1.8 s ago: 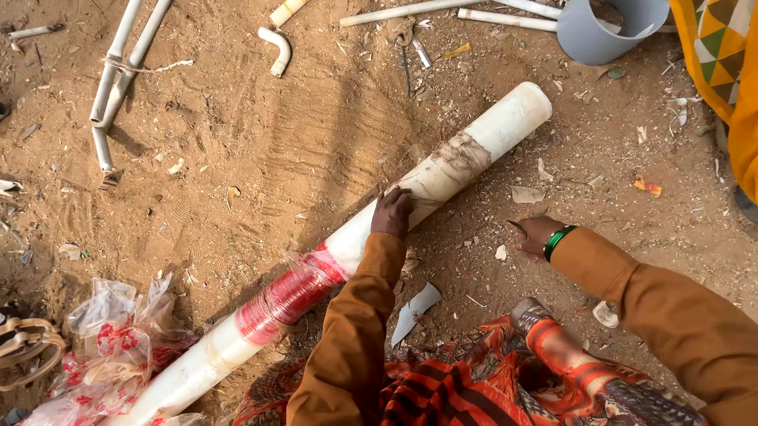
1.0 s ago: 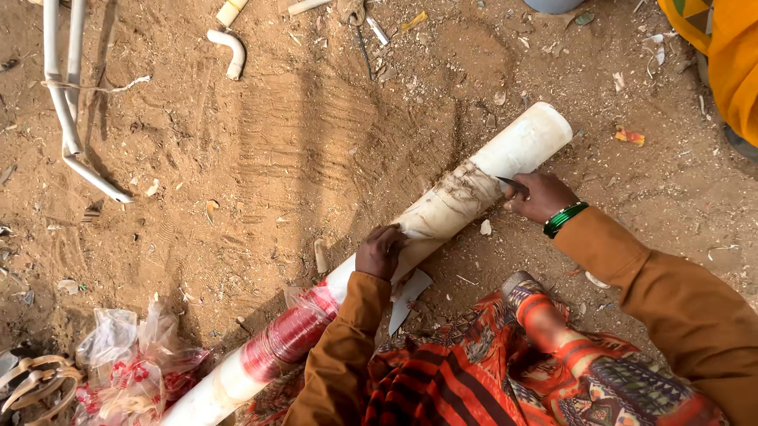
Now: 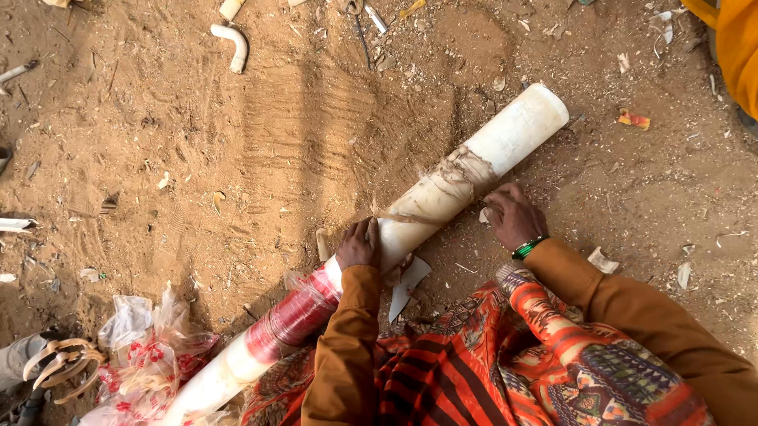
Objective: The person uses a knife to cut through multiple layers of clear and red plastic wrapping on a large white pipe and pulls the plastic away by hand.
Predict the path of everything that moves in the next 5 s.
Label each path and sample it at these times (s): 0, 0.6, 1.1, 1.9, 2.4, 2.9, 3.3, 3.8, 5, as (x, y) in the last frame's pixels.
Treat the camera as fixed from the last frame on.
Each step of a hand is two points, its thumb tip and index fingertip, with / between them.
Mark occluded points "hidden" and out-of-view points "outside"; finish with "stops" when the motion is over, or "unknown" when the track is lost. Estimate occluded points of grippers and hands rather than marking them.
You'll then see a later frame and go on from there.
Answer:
large white pipe with plastic wrapping: (359, 260) (348, 263) (348, 264) (345, 265) (355, 260) (350, 229) (350, 239) (346, 244) (339, 244)
small knife: hidden (389, 215) (406, 249) (433, 243) (504, 222) (424, 177) (415, 194) (403, 197) (407, 208)
left hand: (373, 222)/(370, 220) (361, 233)/(359, 229) (359, 230)/(361, 235) (368, 229)/(367, 217) (414, 235)/(415, 227) (372, 175)/(368, 176) (396, 202)/(387, 196) (389, 194)/(385, 194) (383, 194)/(377, 193)
right hand: (486, 210)/(488, 199) (385, 218)/(398, 212) (418, 259)/(409, 248) (424, 249)/(428, 241) (508, 239)/(506, 231) (431, 178)/(426, 169) (427, 195)/(419, 188) (414, 203)/(409, 197) (411, 215)/(406, 203)

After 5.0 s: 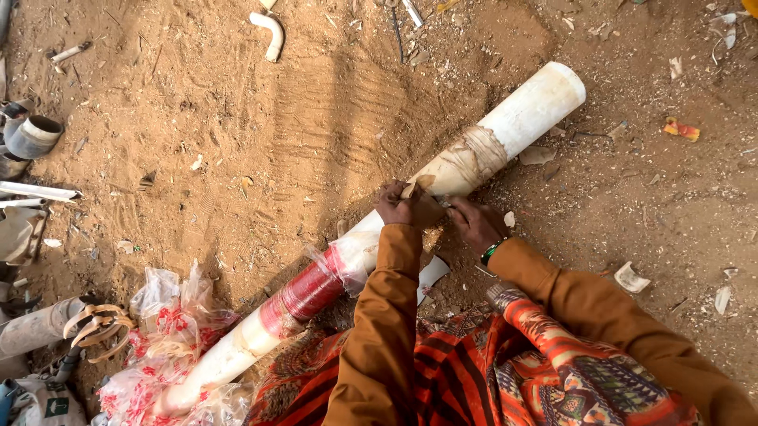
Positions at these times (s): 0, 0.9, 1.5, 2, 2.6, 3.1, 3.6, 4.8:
large white pipe with plastic wrapping: (372, 234) (374, 240) (366, 244) (365, 247) (365, 252) (376, 251) (378, 242) (316, 307)
small knife: (444, 204) (397, 242) (399, 169) (418, 250) (441, 235) (410, 222) (403, 198) (446, 194)
left hand: (419, 188)/(414, 186) (372, 238)/(360, 227) (418, 247)/(367, 210) (409, 251)/(374, 212) (405, 256)/(373, 211) (375, 253)/(377, 234) (375, 267)/(375, 263) (351, 274)/(337, 284)
right hand: (449, 211)/(444, 198) (408, 245)/(394, 215) (391, 184)/(400, 198) (416, 254)/(406, 245) (430, 243)/(428, 238) (412, 234)/(403, 207) (403, 219)/(407, 199) (468, 196)/(459, 179)

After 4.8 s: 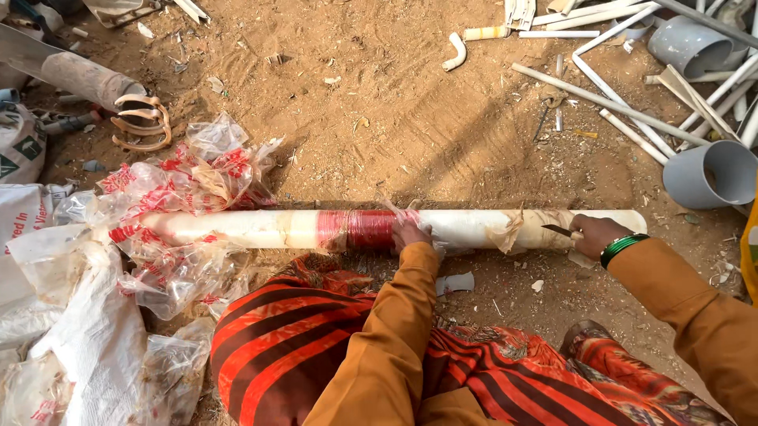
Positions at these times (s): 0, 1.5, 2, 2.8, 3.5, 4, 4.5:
large white pipe with plastic wrapping: (385, 228) (377, 224) (375, 221) (385, 224) (374, 227) (370, 232) (363, 236)
small knife: (560, 231) (420, 213) (422, 221) (425, 230) (436, 251) (422, 242) (408, 233)
left hand: (430, 229)/(410, 227) (417, 230)/(424, 234) (421, 229)/(422, 235) (419, 228)/(420, 232) (415, 236)/(420, 244) (413, 241)/(415, 243) (402, 243)/(409, 252)
right hand: (580, 243)/(577, 230) (422, 210)/(430, 211) (428, 219)/(430, 218) (437, 236)/(435, 233) (451, 256)/(449, 252) (484, 276)/(484, 263) (417, 234)/(413, 226)

